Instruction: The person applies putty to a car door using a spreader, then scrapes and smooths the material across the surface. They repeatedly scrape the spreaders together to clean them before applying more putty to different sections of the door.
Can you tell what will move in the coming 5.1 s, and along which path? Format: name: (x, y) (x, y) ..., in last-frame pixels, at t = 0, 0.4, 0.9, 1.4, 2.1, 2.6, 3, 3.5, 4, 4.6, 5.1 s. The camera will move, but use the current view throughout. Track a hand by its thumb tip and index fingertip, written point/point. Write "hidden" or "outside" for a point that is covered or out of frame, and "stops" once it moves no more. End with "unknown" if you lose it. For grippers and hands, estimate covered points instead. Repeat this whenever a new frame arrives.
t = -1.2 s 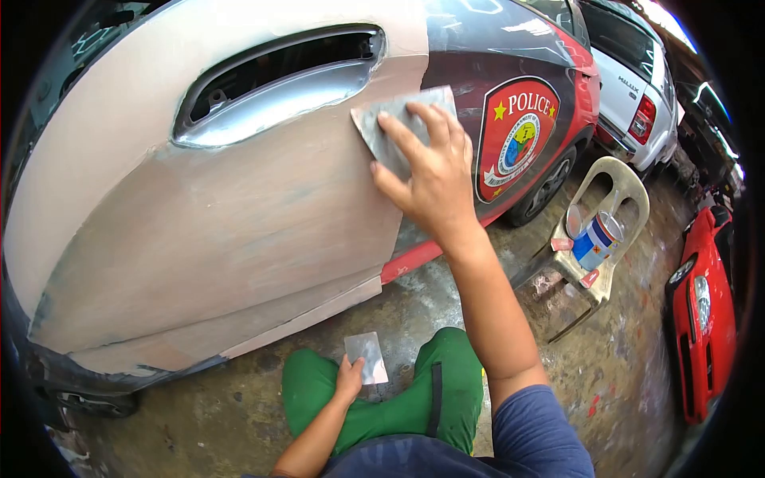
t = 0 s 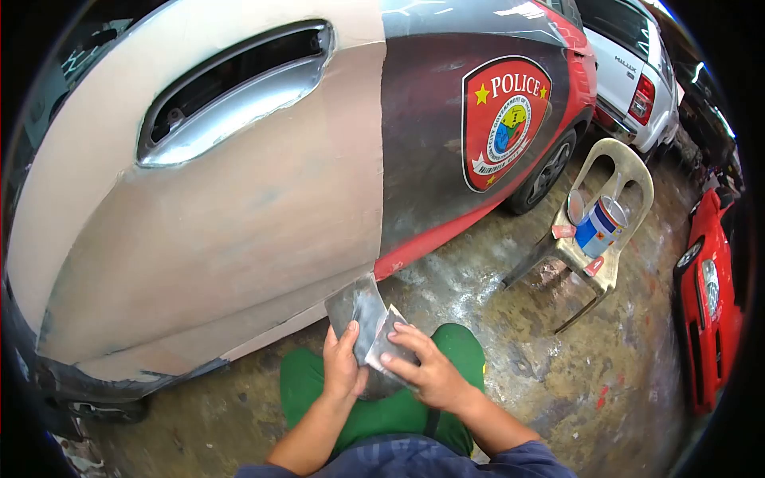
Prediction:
large metal putty spreader: (393, 347) (431, 340) (416, 248) (407, 245) (396, 220) (394, 176) (393, 133) (400, 88) (450, 277) (415, 325) (392, 84)
small metal putty spreader: (356, 313) (361, 351) (312, 363) (312, 379) (311, 378) (311, 377) (312, 377) (314, 376) (328, 355) (341, 334) (362, 361)
left hand: (355, 323)/(354, 308) (352, 352)/(356, 332) (305, 364)/(307, 347) (304, 379)/(308, 368) (303, 377)/(307, 366) (304, 376)/(308, 366) (305, 376)/(310, 365) (306, 376)/(311, 364) (314, 357)/(319, 343) (333, 339)/(331, 322) (357, 360)/(359, 352)
right hand: (403, 374)/(379, 357) (436, 339)/(436, 320) (425, 251)/(418, 253) (407, 251)/(397, 254) (404, 225)/(400, 235) (401, 184)/(397, 192) (402, 147)/(395, 153) (406, 99)/(400, 109) (458, 290)/(466, 258) (426, 336)/(416, 313) (387, 51)/(403, 40)

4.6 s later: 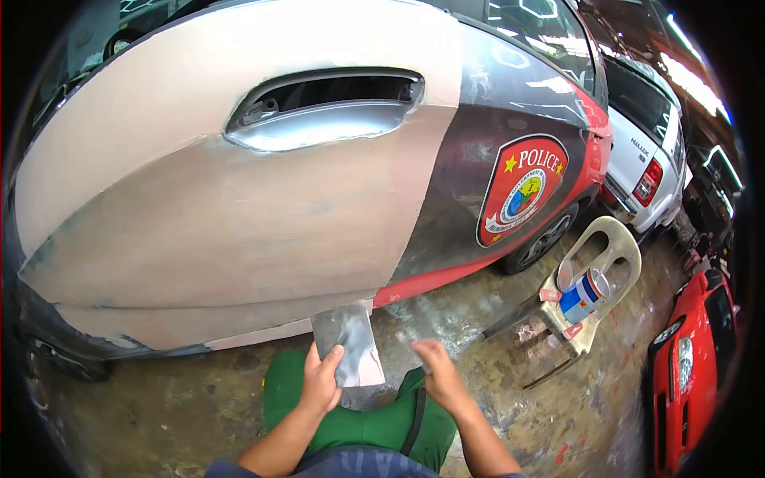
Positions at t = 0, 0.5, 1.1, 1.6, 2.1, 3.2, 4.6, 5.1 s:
large metal putty spreader: (412, 350) (465, 151) (462, 148) (447, 156) (439, 171) (428, 176) (420, 183) (412, 185)
small metal putty spreader: (348, 345) (348, 378) (346, 379) (349, 380) (348, 387) (357, 397) (349, 400) (355, 398)
left hand: (341, 348)/(340, 333) (344, 376)/(345, 369) (340, 378)/(342, 371) (343, 379)/(345, 372) (344, 384)/(345, 376) (354, 395)/(355, 387) (343, 398)/(344, 391) (350, 396)/(351, 388)
right hand: (420, 363)/(416, 340) (472, 127)/(479, 117) (465, 127)/(476, 104) (458, 136)/(464, 116) (451, 151)/(451, 134) (438, 157)/(435, 139) (437, 163)/(430, 147) (425, 167)/(415, 153)

